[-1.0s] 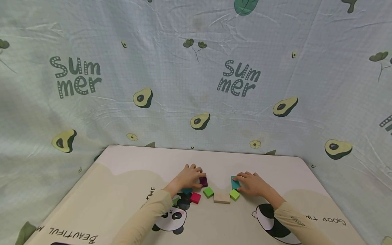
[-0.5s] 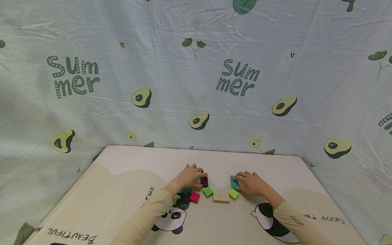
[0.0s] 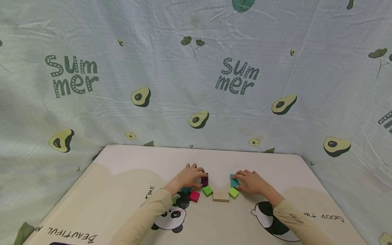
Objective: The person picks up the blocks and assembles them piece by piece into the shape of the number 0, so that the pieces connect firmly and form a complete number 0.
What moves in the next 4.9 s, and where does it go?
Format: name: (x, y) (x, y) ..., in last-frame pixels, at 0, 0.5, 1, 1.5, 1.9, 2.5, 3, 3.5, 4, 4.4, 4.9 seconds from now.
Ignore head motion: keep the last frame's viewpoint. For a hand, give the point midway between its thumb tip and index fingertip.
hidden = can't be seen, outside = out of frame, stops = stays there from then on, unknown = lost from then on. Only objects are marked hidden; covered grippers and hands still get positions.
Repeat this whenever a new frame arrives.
left hand: (203, 181) (203, 181) (203, 181) (203, 181) (202, 181) (198, 182) (196, 189) (193, 196) stops

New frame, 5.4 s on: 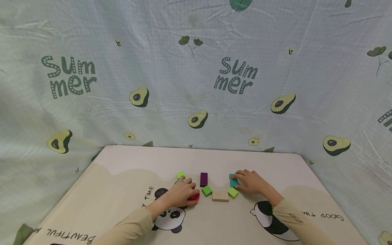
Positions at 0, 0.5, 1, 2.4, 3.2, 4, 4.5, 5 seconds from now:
red square block: (195, 196) (195, 189) (197, 180) (208, 170) stops
left hand: (195, 198) (195, 190) (197, 181) (208, 169) (209, 169) (205, 168) stops

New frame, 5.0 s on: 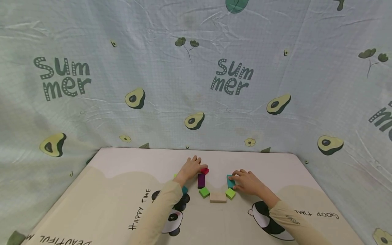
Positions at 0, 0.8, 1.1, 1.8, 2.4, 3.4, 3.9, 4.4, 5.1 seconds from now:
lime green square block: (175, 176) (175, 176) (175, 176) (175, 176) (175, 176) (180, 177) (180, 176) (188, 174) (215, 178)
left hand: (201, 168) (201, 169) (200, 168) (197, 169) (182, 176) (179, 177) (179, 177) (189, 175) (214, 179)

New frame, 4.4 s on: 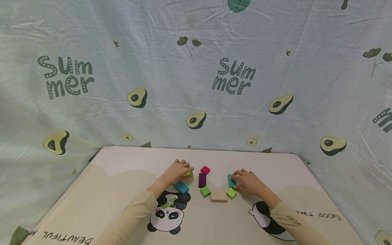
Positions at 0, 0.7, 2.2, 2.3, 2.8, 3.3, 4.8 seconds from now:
lime green square block: (189, 174) (216, 178) (221, 176) (222, 175) (221, 175) (222, 173) (227, 170)
left hand: (190, 174) (215, 178) (221, 175) (220, 176) (215, 180) (216, 179) (221, 177)

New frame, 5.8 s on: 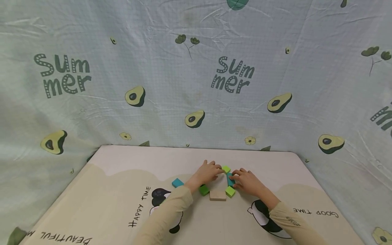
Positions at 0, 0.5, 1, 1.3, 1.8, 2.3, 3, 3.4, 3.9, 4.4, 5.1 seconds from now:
teal rectangular block: (178, 183) (178, 183) (178, 183) (178, 183) (181, 187) (181, 186) (181, 188) (181, 188) (181, 188) (186, 185) (210, 178)
left hand: (218, 174) (208, 171) (195, 174) (186, 178) (180, 187) (178, 189) (179, 188) (179, 188) (179, 189) (184, 185) (207, 179)

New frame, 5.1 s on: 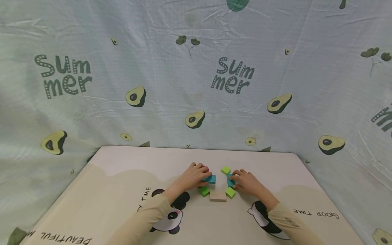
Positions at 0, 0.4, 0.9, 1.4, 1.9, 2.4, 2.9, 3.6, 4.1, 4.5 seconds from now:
teal rectangular block: (209, 179) (217, 178) (218, 170) (219, 164) (218, 164) (217, 164) (216, 164) stops
left hand: (207, 180) (214, 178) (215, 171) (217, 164) (216, 164) (215, 164) stops

